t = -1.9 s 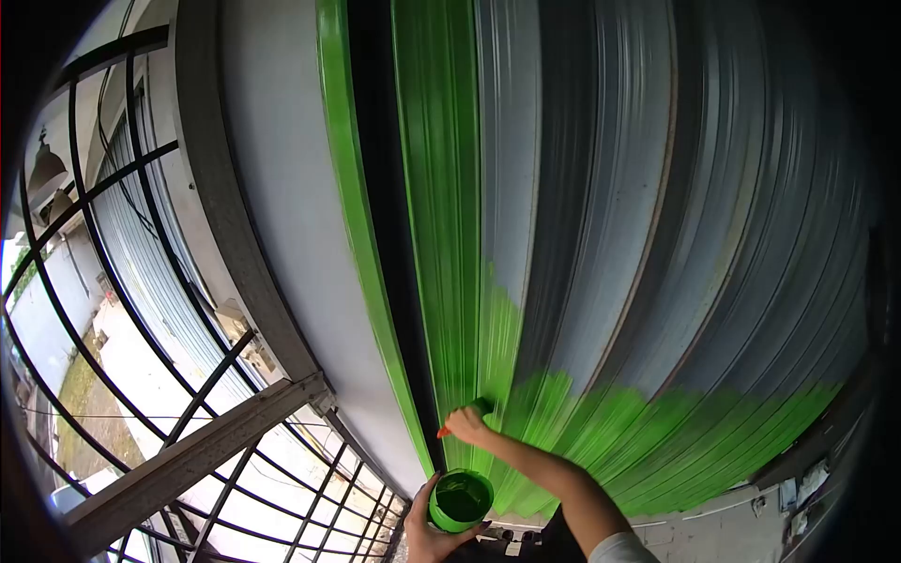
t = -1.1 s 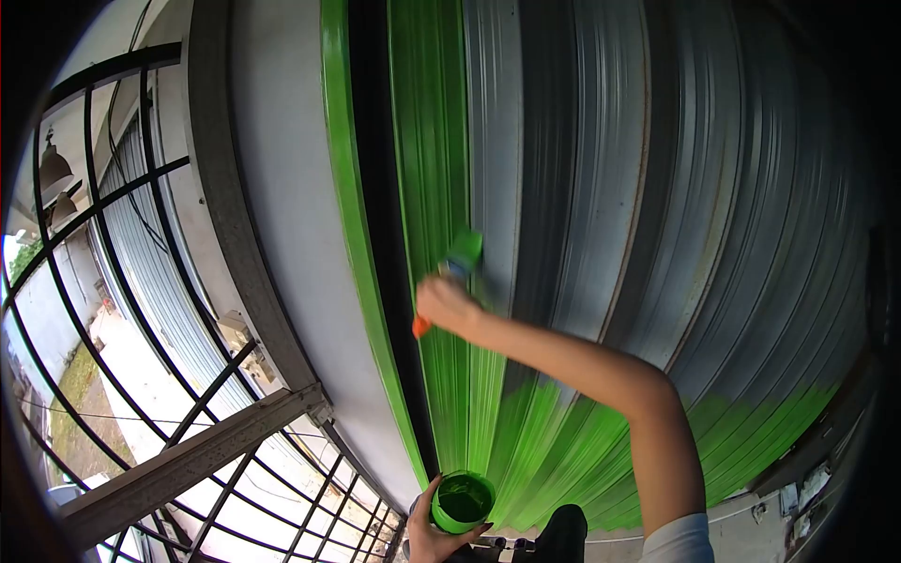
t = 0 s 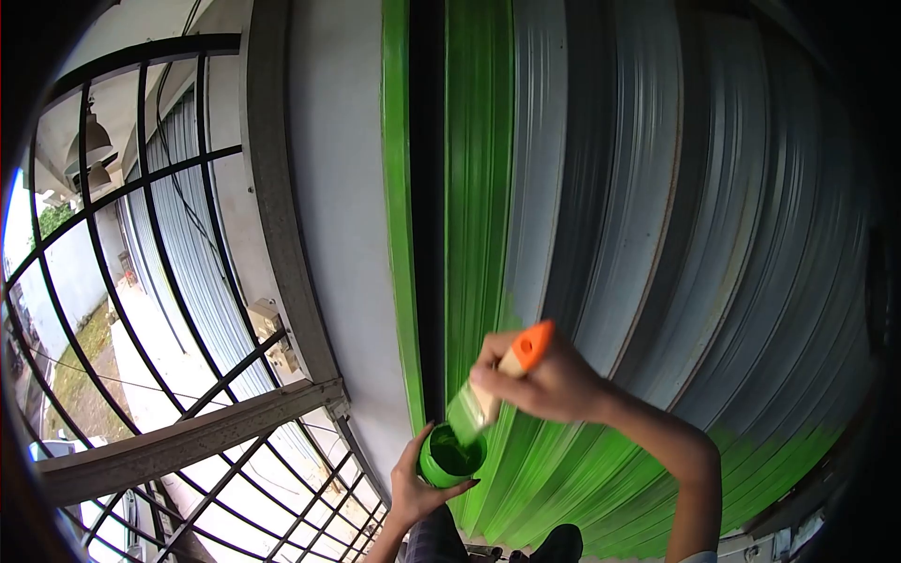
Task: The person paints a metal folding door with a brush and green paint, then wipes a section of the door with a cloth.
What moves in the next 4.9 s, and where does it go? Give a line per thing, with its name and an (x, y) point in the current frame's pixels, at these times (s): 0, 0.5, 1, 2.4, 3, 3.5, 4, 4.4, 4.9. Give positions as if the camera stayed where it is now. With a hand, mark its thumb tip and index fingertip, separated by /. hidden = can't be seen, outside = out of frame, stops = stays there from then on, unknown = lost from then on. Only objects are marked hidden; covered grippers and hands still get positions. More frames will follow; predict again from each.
paintbrush with orange-tipped handle: (496, 383) (547, 414) (534, 432) (497, 456) (560, 449) (598, 463) (609, 452) (548, 416) (474, 303)
green paint cup: (452, 456) (469, 457) (474, 456) (480, 476) (502, 479) (538, 484) (546, 481) (491, 453) (466, 456)
left hand: (474, 482)/(431, 427) (476, 482)/(450, 421) (465, 472)/(458, 421) (486, 495)/(462, 444) (517, 506)/(489, 450) (549, 513)/(533, 455) (559, 508)/(536, 451) (512, 480)/(472, 430) (493, 481)/(453, 439)
right hand: (477, 373)/(488, 380) (528, 403)/(540, 416) (511, 424)/(521, 439) (478, 458)/(505, 461) (544, 445)/(547, 453) (585, 462)/(586, 468) (591, 450)/(589, 459) (539, 412)/(538, 413) (474, 312)/(485, 310)

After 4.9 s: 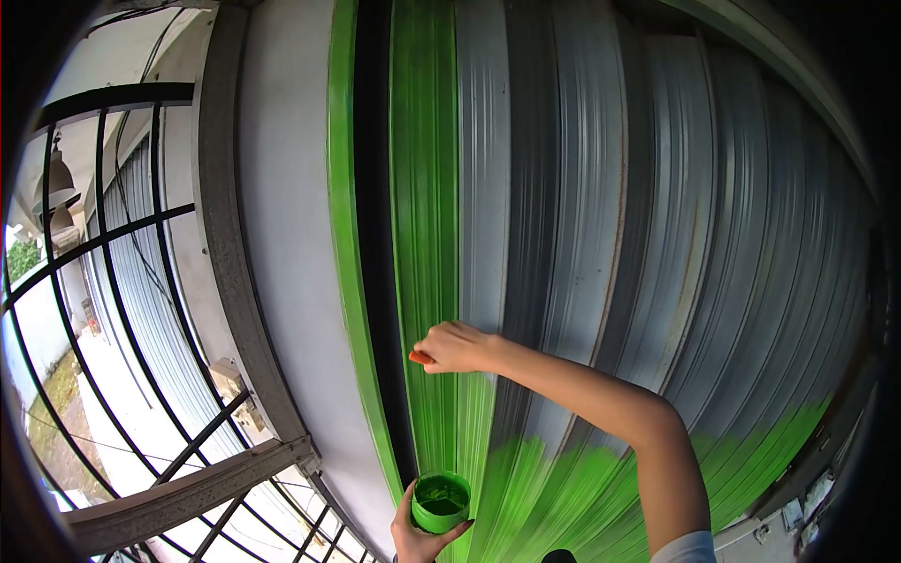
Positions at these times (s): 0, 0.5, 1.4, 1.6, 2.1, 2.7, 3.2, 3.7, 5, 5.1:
paintbrush with orange-tipped handle: (429, 355) (421, 286) (420, 357) (426, 314) (439, 446) (418, 256) (445, 412) (422, 229) (518, 512) (515, 513)
green paint cup: (441, 502) (447, 521) (454, 532) (458, 530) (453, 534) (467, 534) (457, 538) (458, 529) (449, 524) (450, 529)
left hand: (471, 523)/(425, 487) (474, 542)/(425, 499) (482, 554)/(436, 510) (483, 553)/(439, 510) (480, 556)/(435, 514) (494, 558)/(450, 514) (485, 561)/(440, 517) (484, 552)/(439, 510) (443, 538)/(434, 496) (453, 546)/(434, 498)
right hand: (431, 364)/(442, 361) (403, 293)/(411, 292) (426, 356)/(432, 355) (412, 326)/(420, 329) (429, 453)/(434, 453) (400, 260)/(408, 260) (433, 426)/(440, 426) (422, 232)/(436, 240) (504, 507)/(502, 515) (499, 509)/(500, 519)

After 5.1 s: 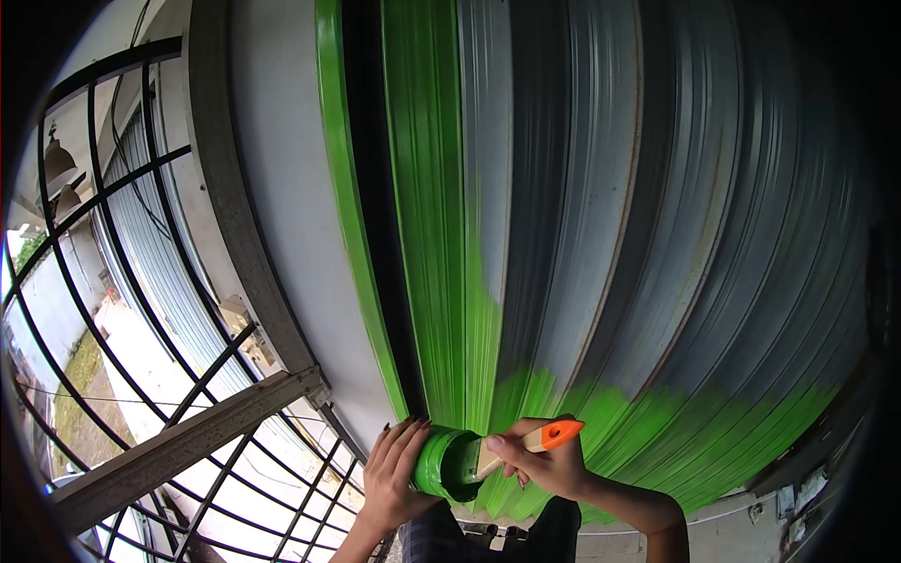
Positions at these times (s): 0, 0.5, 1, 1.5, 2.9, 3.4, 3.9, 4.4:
paintbrush with orange-tipped handle: (510, 450) (489, 456) (493, 426) (456, 281) (425, 278) (432, 191) (423, 324) (429, 164)
green paint cup: (443, 463) (459, 474) (457, 459) (447, 384) (435, 435) (446, 446) (440, 457) (453, 456)
left hand: (447, 483)/(427, 428) (466, 498)/(439, 443) (477, 485)/(435, 431) (473, 404)/(433, 353) (458, 468)/(425, 414) (467, 479)/(435, 426) (463, 490)/(432, 436) (475, 490)/(444, 435)
right hand: (492, 444)/(494, 455) (462, 460)/(482, 464) (473, 419)/(486, 428) (429, 272)/(460, 279) (429, 284)/(435, 279) (411, 210)/(419, 211) (428, 323)/(432, 320) (408, 177)/(417, 176)

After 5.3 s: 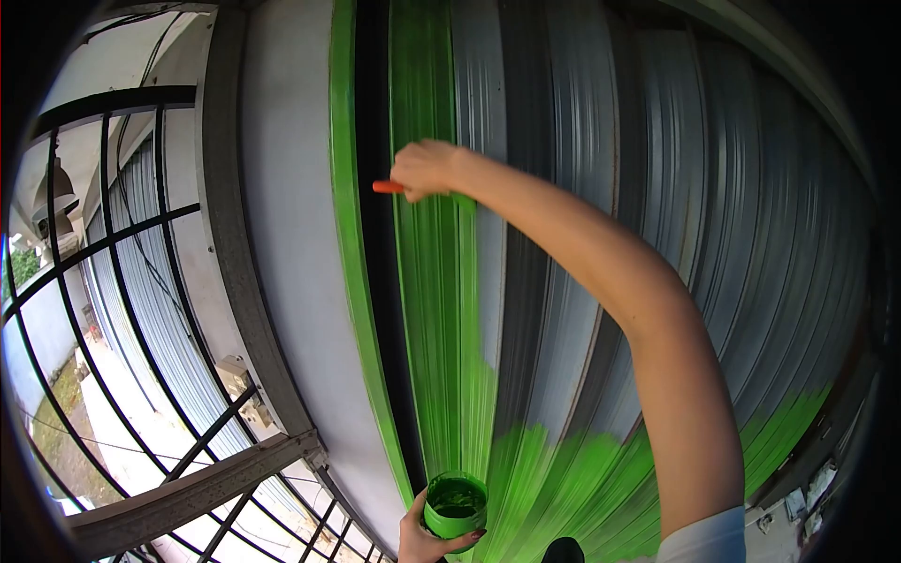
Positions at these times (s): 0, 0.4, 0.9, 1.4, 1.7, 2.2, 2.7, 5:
paintbrush with orange-tipped handle: (417, 189) (439, 221) (447, 399) (405, 205) (447, 316) (433, 336) (447, 273) (429, 457)
left hand: (478, 532)/(449, 493) (481, 537)/(451, 495) (479, 544)/(446, 504) (480, 541)/(450, 503) (482, 541)/(453, 503) (478, 544)/(444, 500) (486, 545)/(454, 505) (472, 540)/(461, 477)
right hand: (415, 196)/(419, 183) (424, 238)/(435, 238) (434, 411)/(439, 407) (413, 210)/(420, 204) (432, 340)/(439, 338) (440, 343)/(440, 336) (424, 292)/(435, 289) outside

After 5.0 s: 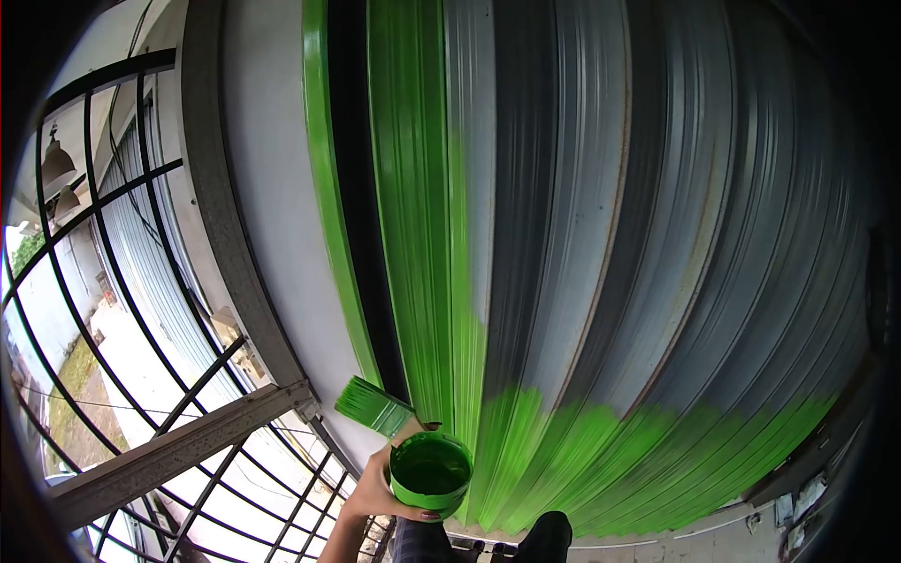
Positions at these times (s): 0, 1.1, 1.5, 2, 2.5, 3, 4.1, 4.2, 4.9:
paintbrush with orange-tipped handle: (396, 419) (323, 442) (326, 450) (339, 460) (371, 465) (376, 465) (389, 465) (394, 463) (406, 470)
green paint cup: (429, 474) (368, 488) (366, 491) (371, 496) (402, 487) (417, 484) (426, 491) (430, 490) (440, 503)
small dark cloth: hidden (404, 536) (428, 508) (520, 446) (527, 266) (498, 102) (504, 268) (543, 192) (517, 126)
left hand: (432, 516)/(429, 444) (379, 528)/(363, 464) (379, 530)/(360, 466) (384, 535)/(364, 478) (410, 538)/(389, 486) (424, 545)/(411, 482) (431, 544)/(419, 483) (434, 544)/(420, 483) (444, 549)/(436, 489)
right hand: (567, 555)/(572, 546) (404, 531)/(393, 527) (437, 503)/(433, 503) (515, 428)/(515, 432) (537, 274)/(529, 264) (511, 120)/(505, 107) (519, 264)/(514, 262) (558, 207)/(553, 206) (606, 235)/(601, 229)

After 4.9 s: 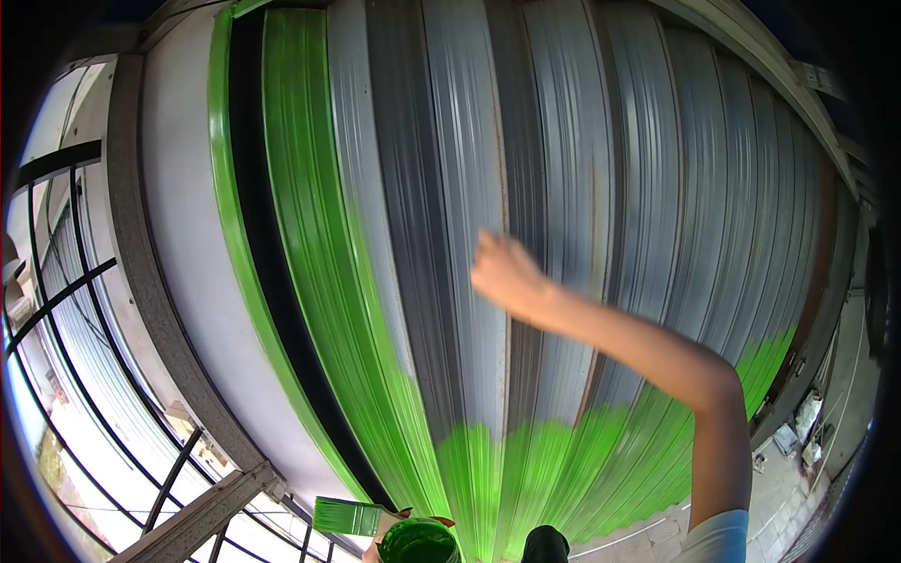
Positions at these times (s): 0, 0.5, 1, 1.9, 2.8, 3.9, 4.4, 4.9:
small dark cloth: (402, 196) (376, 155) (386, 251) (414, 317) (497, 474) hidden hidden hidden
right hand: (502, 274)/(496, 269) (392, 164)/(382, 158) (388, 287)/(388, 283) (425, 326)/(417, 322) (453, 372)/(453, 369) unknown

